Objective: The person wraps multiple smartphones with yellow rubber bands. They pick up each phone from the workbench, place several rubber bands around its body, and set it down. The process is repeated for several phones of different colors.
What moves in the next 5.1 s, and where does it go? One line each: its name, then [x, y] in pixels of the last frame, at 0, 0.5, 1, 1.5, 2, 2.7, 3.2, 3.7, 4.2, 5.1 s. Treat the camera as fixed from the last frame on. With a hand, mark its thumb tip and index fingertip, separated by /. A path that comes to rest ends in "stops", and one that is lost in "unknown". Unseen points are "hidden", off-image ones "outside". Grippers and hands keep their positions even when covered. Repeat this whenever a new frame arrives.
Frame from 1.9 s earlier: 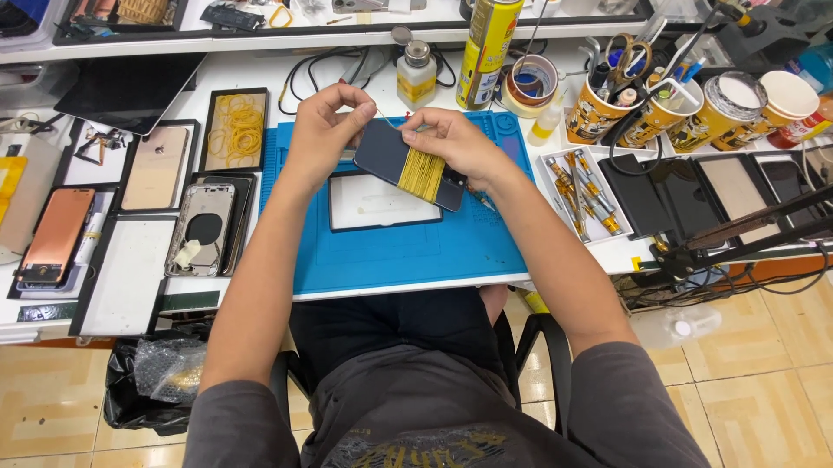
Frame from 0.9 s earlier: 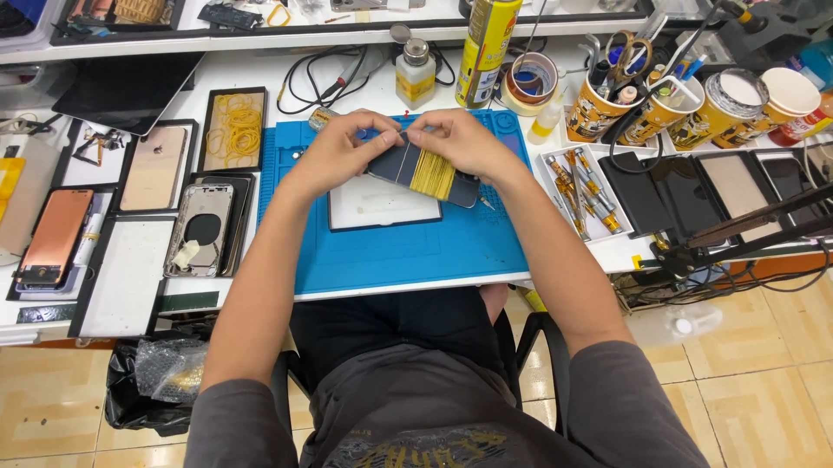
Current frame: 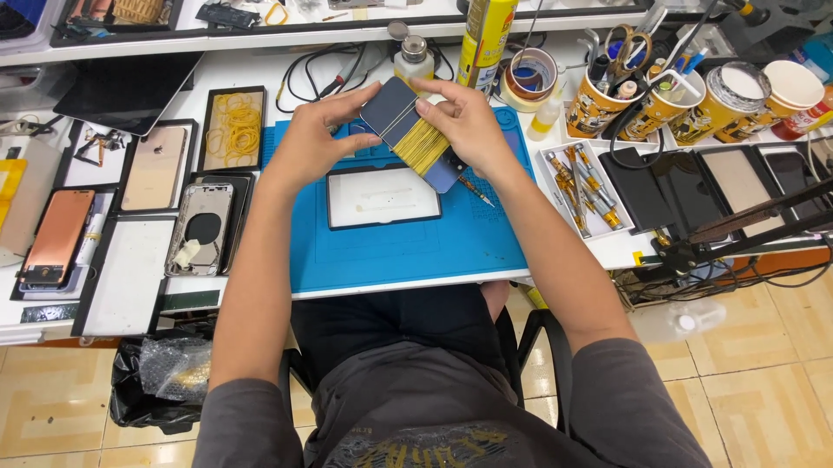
dark blue smartphone wrapped in yellow rubber bands: [413, 135] [418, 163] [420, 164] [413, 145] [412, 149] [416, 145] [420, 147] [416, 144] [415, 137] [411, 115]
yellow rubber band: [398, 125] [403, 161] [407, 161] [401, 142] [402, 144] [406, 141] [409, 142] [406, 137] [408, 132] [408, 104]
left hand: [379, 141]/[378, 85] [397, 193]/[401, 113] [409, 198]/[405, 122] [395, 186]/[389, 112] [397, 182]/[400, 110] [397, 180]/[400, 108] [410, 182]/[401, 114] [410, 178]/[401, 105] [404, 164]/[394, 88] [397, 135]/[359, 71]
right hand: [416, 106]/[409, 84] [411, 136]/[413, 135] [410, 137]/[411, 133] [412, 120]/[403, 111] [413, 126]/[407, 117] [418, 120]/[413, 112] [418, 124]/[415, 117] [418, 117]/[412, 110] [418, 110]/[419, 113] [422, 96]/[420, 87]

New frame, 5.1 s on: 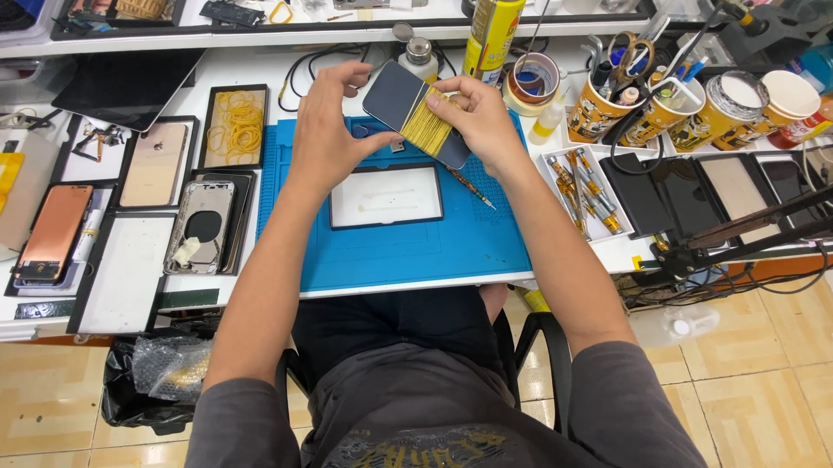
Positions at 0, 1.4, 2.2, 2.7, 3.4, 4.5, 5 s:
dark blue smartphone wrapped in yellow rubber bands: [416, 116] [422, 112] [414, 114] [415, 116] [414, 119] [407, 133] [407, 133]
left hand: [402, 136]/[367, 71] [347, 90]/[352, 69] [248, 145]/[227, 127] [236, 133]/[217, 126] [224, 115]/[218, 120] [223, 96]/[222, 104] [232, 95]/[229, 99]
right hand: [428, 98]/[426, 89] [437, 90]/[440, 81] [428, 96]/[430, 83] [428, 97]/[429, 86] [426, 100]/[425, 88] [416, 117]/[421, 115] [417, 116]/[417, 109]

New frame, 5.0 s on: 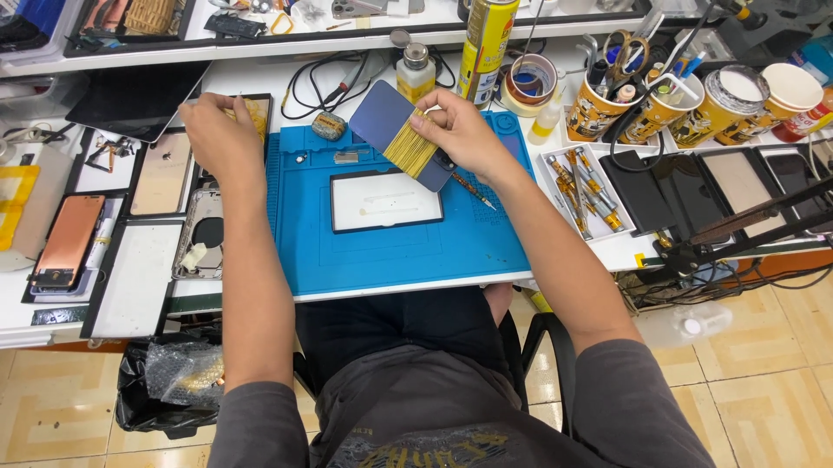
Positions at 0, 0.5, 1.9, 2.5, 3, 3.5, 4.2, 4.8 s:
dark blue smartphone wrapped in yellow rubber bands: [402, 137] [402, 138] [404, 171] [406, 176] [422, 128] [429, 114] [430, 180] [413, 110]
yellow rubber band: hidden hidden hidden [378, 133] [394, 109] [399, 131] [407, 146] [405, 88]
left hand: [234, 105]/[231, 109] [241, 90]/[237, 99] [385, 126]/[385, 125] [382, 123]/[382, 124] [368, 114]/[363, 140] [379, 109]/[372, 159] [403, 139]/[400, 145] [389, 117]/[375, 89]
right hand: [412, 120]/[412, 113] [411, 121]/[412, 116] [389, 149]/[377, 131] [395, 153]/[381, 145] [426, 103]/[423, 102] [437, 89]/[429, 97] [412, 149]/[403, 146] [431, 92]/[433, 79]

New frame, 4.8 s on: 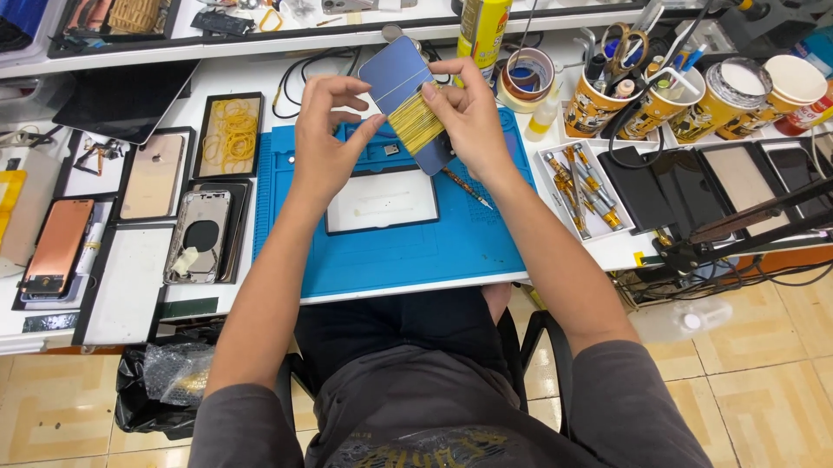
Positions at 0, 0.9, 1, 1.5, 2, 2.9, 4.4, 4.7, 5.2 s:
dark blue smartphone wrapped in yellow rubber bands: [407, 108] [410, 108] [410, 108] [409, 108] [398, 132] [398, 146] [400, 151] [399, 181] [430, 110]
yellow rubber band: [398, 86] [406, 103] [406, 103] [405, 105] hidden hidden hidden hidden hidden
yellow rubber band: hidden hidden hidden hidden hidden hidden [281, 106] [376, 126] [404, 108]
left hand: [382, 116]/[367, 87] [387, 121]/[388, 113] [386, 120]/[388, 114] [387, 124]/[388, 115] [238, 102]/[234, 102] [235, 154]/[214, 140] [285, 86]/[289, 72] [376, 123]/[383, 114] [376, 125]/[378, 79]
right hand: [425, 89]/[427, 75] [428, 85]/[438, 86] [427, 84]/[438, 87] [425, 87]/[436, 87] [407, 109]/[407, 119] [400, 114]/[401, 127] [399, 120]/[392, 111] [380, 152]/[367, 144] [438, 85]/[428, 82]

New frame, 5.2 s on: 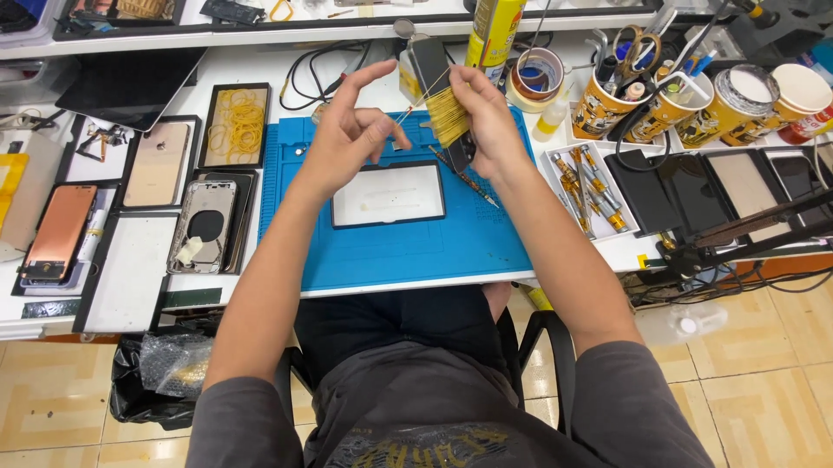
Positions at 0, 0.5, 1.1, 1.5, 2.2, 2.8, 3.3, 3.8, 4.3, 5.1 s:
dark blue smartphone wrapped in yellow rubber bands: [441, 105] [424, 189] [412, 131] [414, 123] [414, 131] [417, 109] [420, 107] [398, 117] [366, 152] [390, 135]
yellow rubber band: [419, 101] [404, 186] [405, 103] [403, 104] [402, 120] [408, 98] [416, 101] hidden hidden hidden
left hand: [390, 117]/[394, 71] [385, 116]/[394, 152] [388, 113]/[383, 75] [380, 132]/[376, 70] [382, 138]/[375, 87] [387, 119]/[384, 99] [390, 118]/[394, 113] [508, 222]/[515, 197] [538, 277]/[562, 233] [541, 279]/[563, 235]
right hand: [451, 80]/[441, 76] [401, 160]/[392, 160] [421, 107]/[414, 74] [426, 98]/[428, 88] [421, 105]/[422, 105] [434, 85]/[445, 79] [439, 80]/[453, 78] [419, 100]/[421, 96] [384, 143]/[386, 134] [387, 141]/[386, 128]

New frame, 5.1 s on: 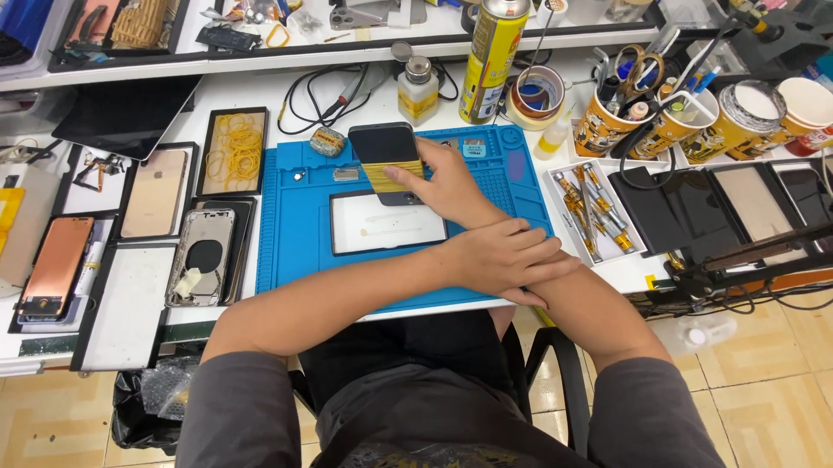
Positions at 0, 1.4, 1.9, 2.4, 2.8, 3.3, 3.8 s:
dark blue smartphone wrapped in yellow rubber bands: [389, 164] [389, 132] [435, 149] [408, 162] [413, 159] [399, 198] [397, 209]
right hand: [387, 169]/[385, 156] [411, 138]/[438, 91] [445, 112]/[434, 117] [403, 138]/[399, 134] [419, 130]/[406, 126] [388, 187]/[387, 160] [386, 193]/[376, 179]

